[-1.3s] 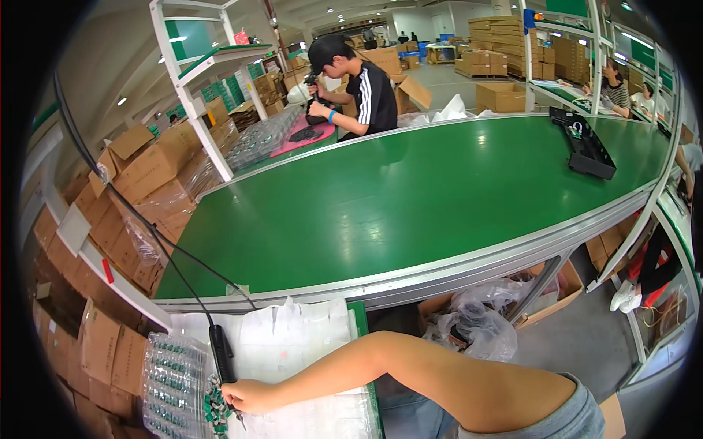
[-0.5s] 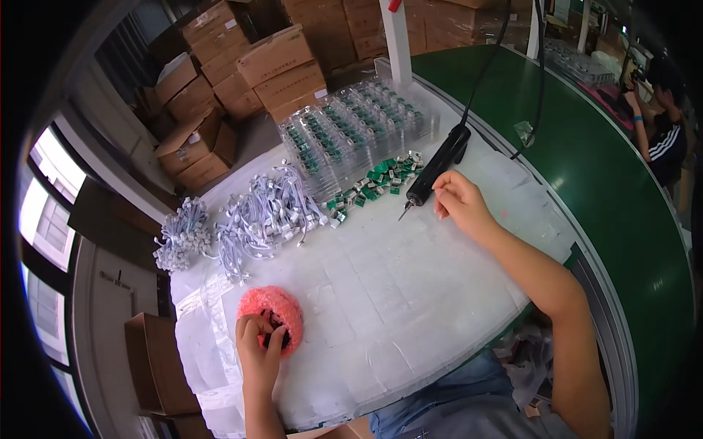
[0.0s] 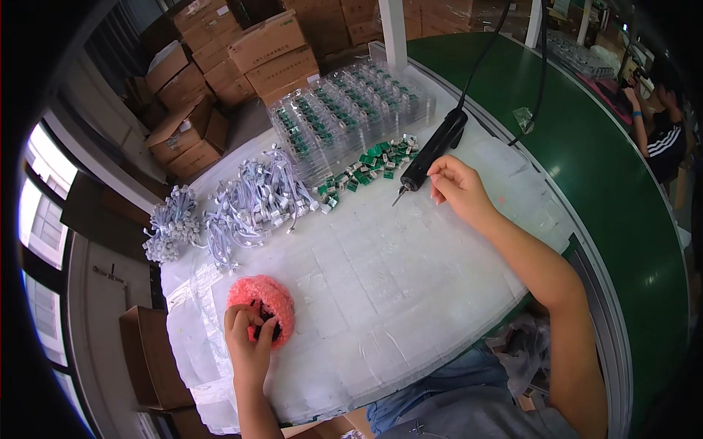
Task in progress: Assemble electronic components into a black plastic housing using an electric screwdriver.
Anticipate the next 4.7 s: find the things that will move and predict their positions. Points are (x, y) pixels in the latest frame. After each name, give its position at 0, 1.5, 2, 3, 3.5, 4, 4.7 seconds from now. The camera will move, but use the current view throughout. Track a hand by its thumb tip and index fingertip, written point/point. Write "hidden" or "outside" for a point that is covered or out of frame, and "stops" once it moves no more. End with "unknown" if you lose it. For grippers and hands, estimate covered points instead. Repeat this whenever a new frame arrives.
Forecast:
left hand: (270, 324)/(257, 327) (259, 316)/(257, 321) (256, 316)/(254, 321) (266, 320)/(258, 323) stops
right hand: (433, 177)/(430, 176) (427, 187)/(421, 186) (424, 207)/(417, 206) (425, 206)/(416, 207) (425, 208)/(416, 209) (422, 213)/(414, 211) (420, 213)/(416, 209)

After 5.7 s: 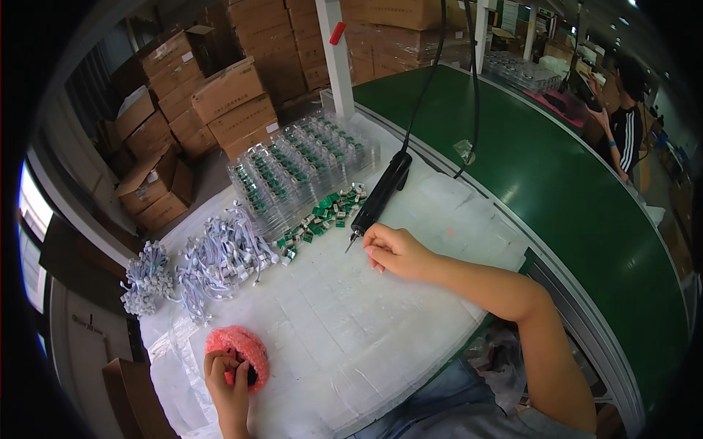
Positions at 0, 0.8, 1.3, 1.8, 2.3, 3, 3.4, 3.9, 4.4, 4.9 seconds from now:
black plastic housing: hidden (550, 176) (554, 177) (607, 113) (437, 230) (396, 297) (393, 297) (399, 307) stops
black electric screwdriver: (381, 194) (381, 194) (381, 194) (381, 194) (381, 194) (380, 197) (391, 182) (418, 184) (440, 211) (428, 212)
left hand: (242, 365)/(235, 370) (232, 356)/(222, 351) (227, 355)/(217, 349) (214, 356)/(215, 362) (228, 373)/(234, 376) (267, 391)/(273, 393) (277, 385)/(277, 390) (346, 354)/(335, 356) (340, 340)/(331, 340) (344, 345)/(335, 343)
right hand: (371, 250)/(370, 248) (584, 165)/(585, 164) (583, 188)/(583, 190) (640, 133)/(634, 138) (501, 169)/(508, 161) (371, 176)/(396, 169) (383, 168)/(400, 168) (456, 96)/(405, 101) (519, 145)/(429, 122) (481, 131)/(415, 132)

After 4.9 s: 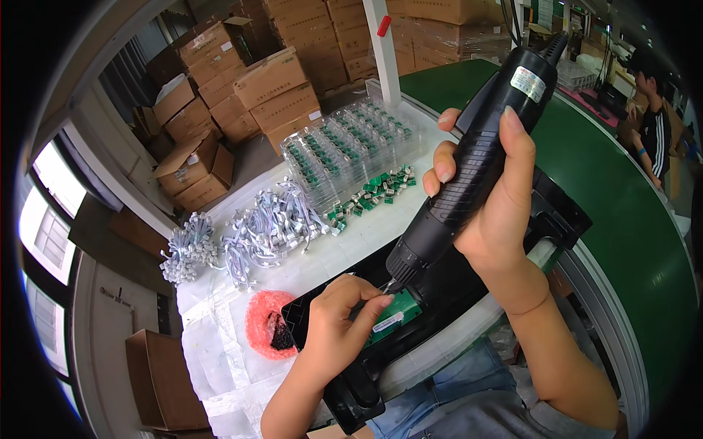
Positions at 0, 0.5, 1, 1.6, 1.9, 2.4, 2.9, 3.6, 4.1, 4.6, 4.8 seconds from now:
black electric screwdriver: (475, 167) (522, 139) (559, 129) (449, 184) (360, 257) (338, 268) (333, 266) (322, 265) (328, 267) (446, 154) (453, 165)
left hand: (388, 304)/(379, 302) (328, 222)/(326, 219) (319, 214)/(318, 213) (343, 307)/(343, 309) (351, 307)/(351, 309) (355, 300)/(354, 299) (354, 293)/(358, 288) (357, 288)/(359, 283) (355, 292)/(354, 270) (355, 289)/(351, 286) (360, 306)/(357, 297)
right hand: (513, 108)/(462, 108) (552, 91)/(506, 87) (552, 91)/(518, 89) (475, 105)/(427, 122) (351, 218)/(341, 195) (323, 260)/(321, 234) (317, 268)/(319, 240) (304, 284)/(309, 241) (308, 277)/(311, 240) (446, 120)/(448, 130) (458, 137)/(459, 140)

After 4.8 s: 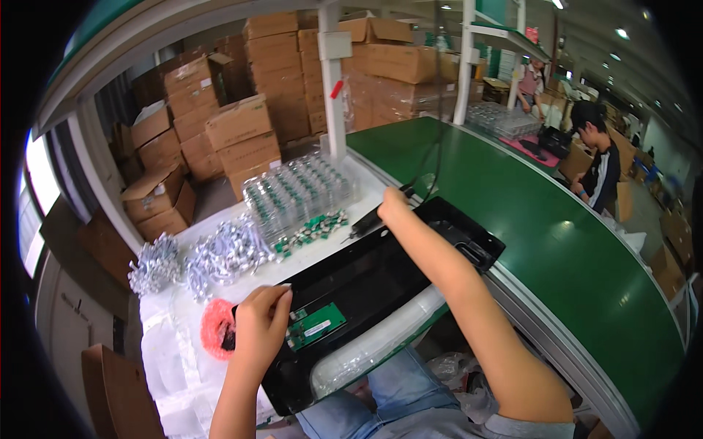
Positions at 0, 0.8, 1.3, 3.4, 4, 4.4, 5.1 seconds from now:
black electric screwdriver: (379, 214) hidden hidden (365, 220) stops
black mesh pouch with strap: hidden hidden hidden outside outside outside (363, 423)
left hand: (287, 300)/(286, 296) outside outside unknown
right hand: (383, 190)/(385, 193) (438, 436)/(434, 432) (458, 438)/(450, 428) outside outside (316, 422)/(323, 423) (450, 410)/(437, 412)

